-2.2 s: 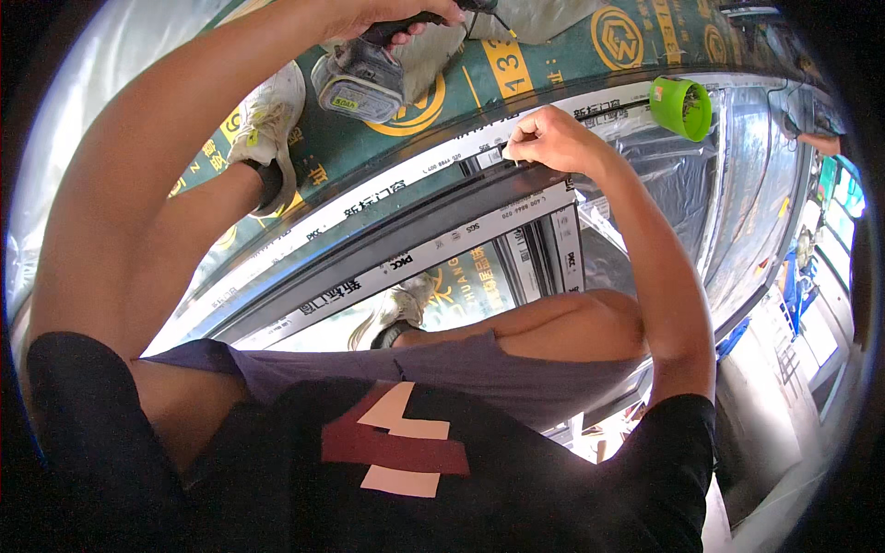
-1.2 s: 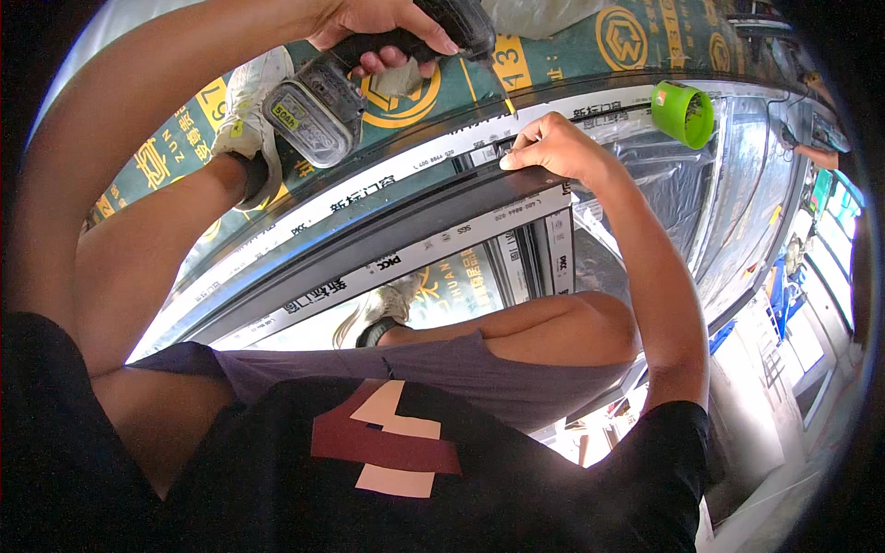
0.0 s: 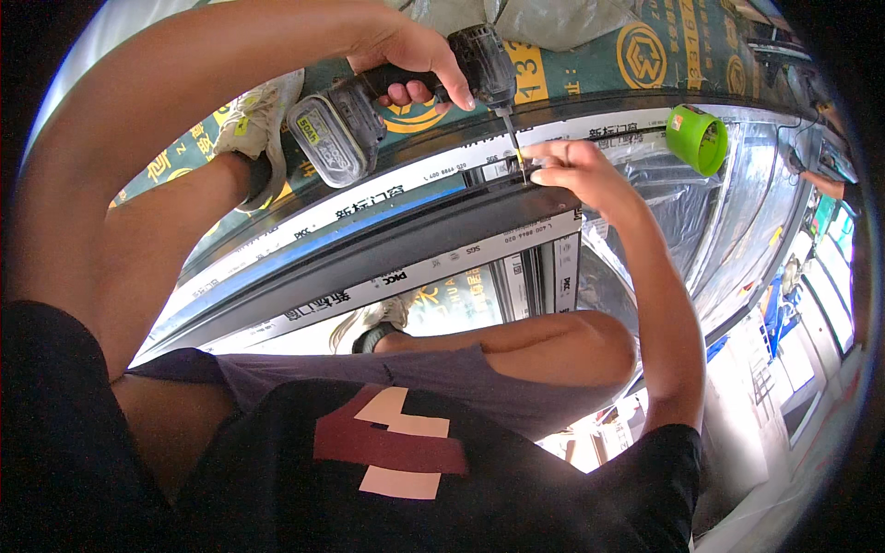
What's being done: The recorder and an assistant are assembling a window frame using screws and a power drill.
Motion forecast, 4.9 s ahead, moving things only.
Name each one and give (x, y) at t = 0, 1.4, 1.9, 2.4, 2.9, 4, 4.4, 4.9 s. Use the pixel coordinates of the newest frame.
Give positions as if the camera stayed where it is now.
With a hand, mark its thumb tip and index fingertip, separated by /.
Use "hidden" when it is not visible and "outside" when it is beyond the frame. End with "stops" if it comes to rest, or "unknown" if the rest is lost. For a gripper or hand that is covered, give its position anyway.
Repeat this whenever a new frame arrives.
left hand: (477, 107)/(440, 104) (469, 108)/(429, 101) (469, 111)/(424, 104) (484, 101)/(444, 98) (479, 106)/(430, 88) (476, 100)/(426, 77) (483, 98)/(442, 94) (478, 105)/(436, 82)
right hand: (539, 174)/(533, 161) (563, 183)/(565, 174) (561, 177)/(553, 174) (518, 172)/(528, 169) (519, 172)/(533, 170) (517, 173)/(524, 169) (516, 170)/(518, 168) (545, 148)/(538, 147)

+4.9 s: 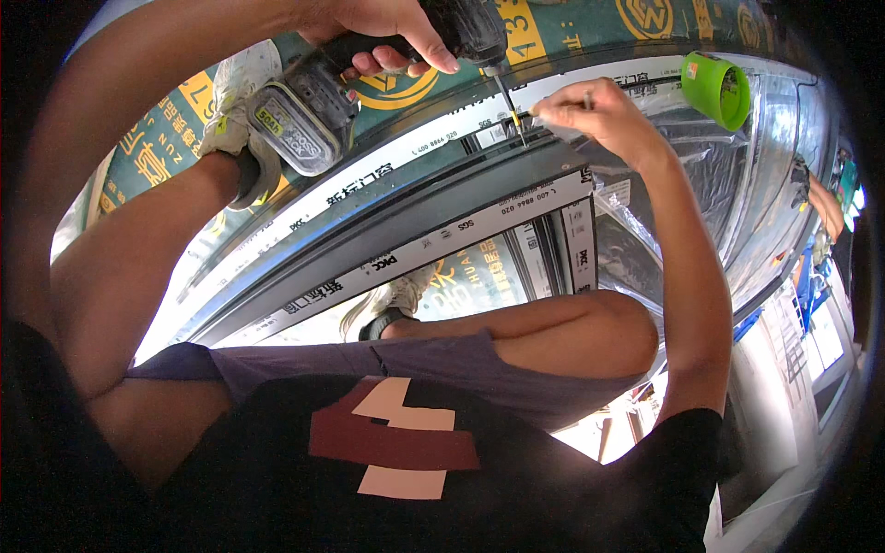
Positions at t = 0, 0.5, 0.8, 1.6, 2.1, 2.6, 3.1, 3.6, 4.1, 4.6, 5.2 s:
black cordless drill: (376, 58) (374, 65) (383, 65) (382, 77) (388, 73) (388, 71) (392, 68) (390, 72) (365, 48) (435, 21) (441, 26)
left hand: (460, 66)/(405, 47) (445, 81)/(410, 85) (448, 82)/(411, 83) (432, 91)/(404, 91) (440, 89)/(417, 94) (436, 88)/(416, 95) (444, 88)/(420, 82) (457, 84)/(426, 95) (441, 29)/(410, 55) (528, 3)/(495, 48) (533, 26)/(493, 62)
right hand: (547, 108)/(542, 110) (582, 160)/(585, 132) (591, 154)/(592, 142) (580, 155)/(585, 147) (577, 156)/(584, 149) (576, 158)/(584, 151) (582, 158)/(587, 154) (575, 158)/(588, 148) (621, 140)/(614, 134) (642, 150)/(631, 126) (616, 142)/(600, 123)

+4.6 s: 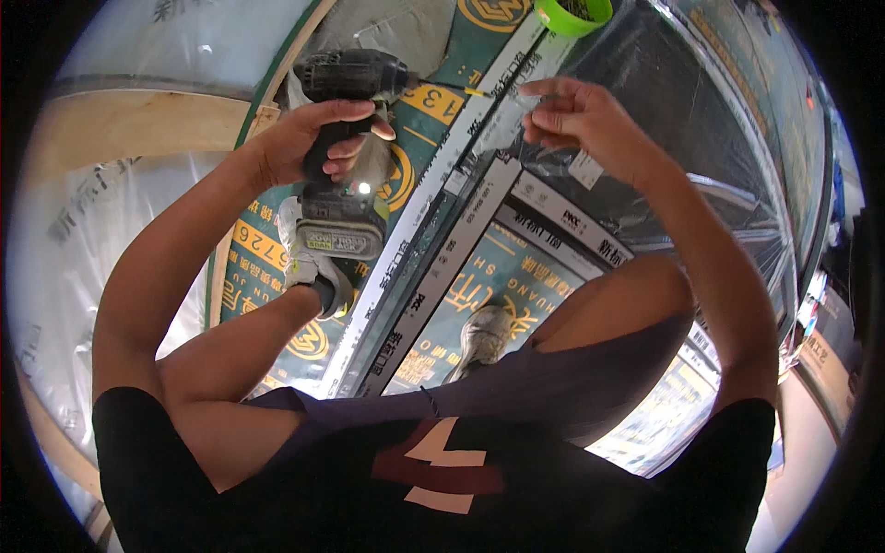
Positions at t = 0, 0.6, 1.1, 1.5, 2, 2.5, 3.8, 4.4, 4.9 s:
black cordless drill: (340, 145) (346, 145) (341, 143) (321, 124) (338, 150) (347, 155) (374, 164) (357, 164) (352, 163)
long silver screw: hidden (512, 116) (498, 122) (470, 124) (479, 145) (488, 152) (511, 151) (504, 154) (487, 152)
left hand: (365, 102)/(386, 133) (378, 110)/(392, 141) (373, 113)/(385, 144) (355, 94)/(354, 121) (373, 117)/(365, 144) (386, 125)/(378, 152) (412, 145)/(402, 164) (391, 144)/(385, 164) (383, 140)/(376, 160)
right hand: (537, 106)/(522, 99) (520, 119)/(504, 117) (508, 124)/(492, 125) (470, 122)/(463, 127) (466, 141)/(474, 149) (480, 152)/(485, 155) (513, 148)/(511, 149) (510, 149)/(509, 151) (481, 145)/(490, 142)

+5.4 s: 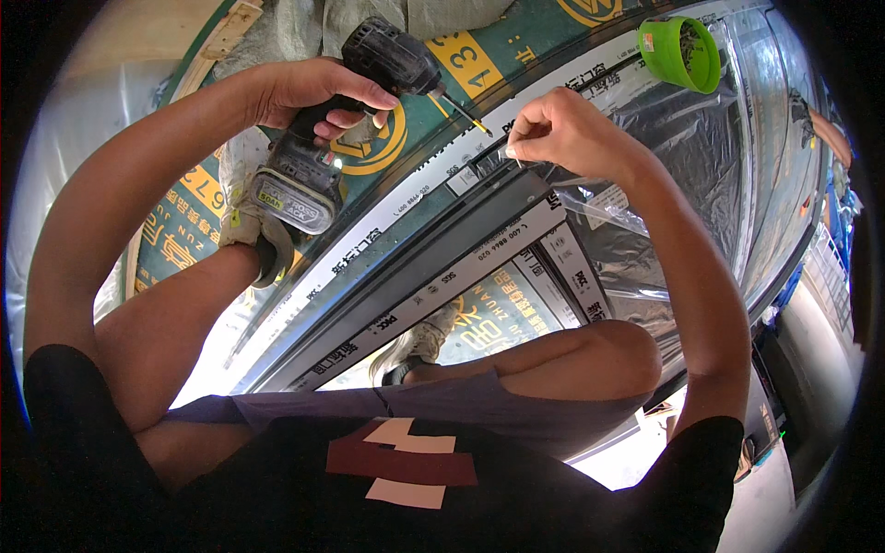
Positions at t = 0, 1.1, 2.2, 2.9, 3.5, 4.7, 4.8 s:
black cordless drill: (339, 118) (341, 110) (353, 116) stops
long silver screw: (517, 160) (513, 152) (515, 160) (514, 160) (512, 158) (483, 158) (485, 159)
left hand: (396, 99)/(375, 121) (400, 90)/(378, 112) (414, 103)/(391, 124) (420, 113)/(393, 125) (412, 113)/(384, 124) (391, 125)/(370, 126) (391, 125)/(371, 125)
right hand: (515, 148)/(521, 145) (511, 150)/(512, 142) (518, 160)/(515, 151) (530, 158)/(536, 144) (539, 261)/(567, 221) (526, 266)/(554, 227) (523, 268)/(552, 227)

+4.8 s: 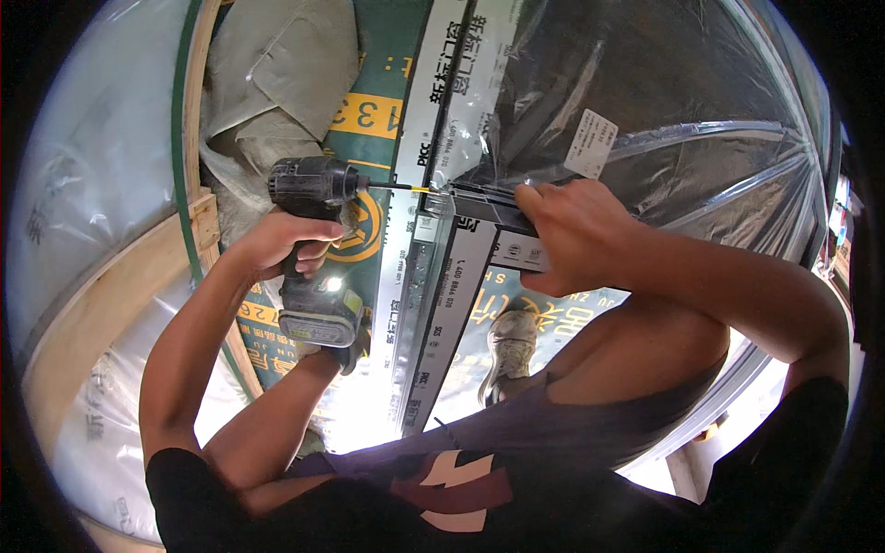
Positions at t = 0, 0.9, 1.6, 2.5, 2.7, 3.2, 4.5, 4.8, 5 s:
black cordless drill: (312, 245) (315, 243) (316, 240) (309, 243) (253, 236) (267, 95) (116, 338) (212, 481) outside
green plastic cup of screws: outside outside outside outside outside outside (625, 152) (672, 403) (641, 497)
left hand: (338, 228)/(326, 237) (344, 227)/(335, 234) (348, 227)/(338, 231) (340, 218)/(343, 223) (269, 193)/(283, 200) (284, 105)/(275, 76) (117, 320)/(113, 301) (210, 468)/(205, 454) (238, 552)/outside
right hand: (529, 273)/(540, 213) (533, 270)/(542, 216) (531, 270)/(541, 216) (535, 260)/(546, 209) (529, 259)/(540, 205) (520, 258)/(533, 195) (607, 163)/(599, 194) (633, 406)/(634, 410) (625, 489)/(622, 492)

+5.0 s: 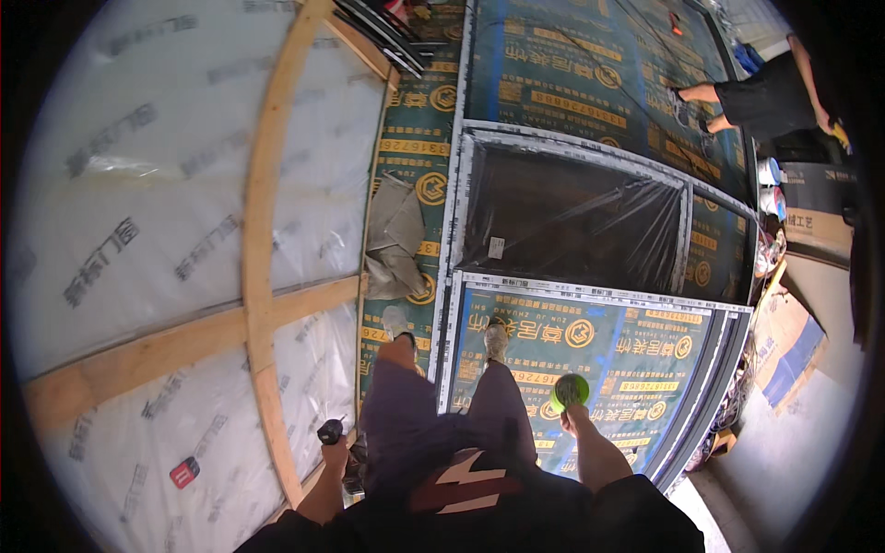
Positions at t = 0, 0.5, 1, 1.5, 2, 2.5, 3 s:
black cordless drill: (337, 445) (340, 320) (307, 227) (297, 192) (315, 123) (355, 19) outside
green plastic cup of screws: (570, 393) (554, 378) (498, 296) (501, 108) (536, 26) (548, 70) (615, 6)
left hand: (342, 432)/(343, 437) (351, 311)/(351, 315) (321, 211)/(319, 210) (308, 177)/(302, 183) (331, 110)/(326, 116) (369, 16)/(364, 20) outside
right hand: (567, 399)/(564, 400) (564, 395)/(555, 403) (521, 332)/(515, 336) (532, 175)/(530, 180) (549, 101)/(543, 105) (544, 138)/(540, 136) (604, 54)/(605, 59)

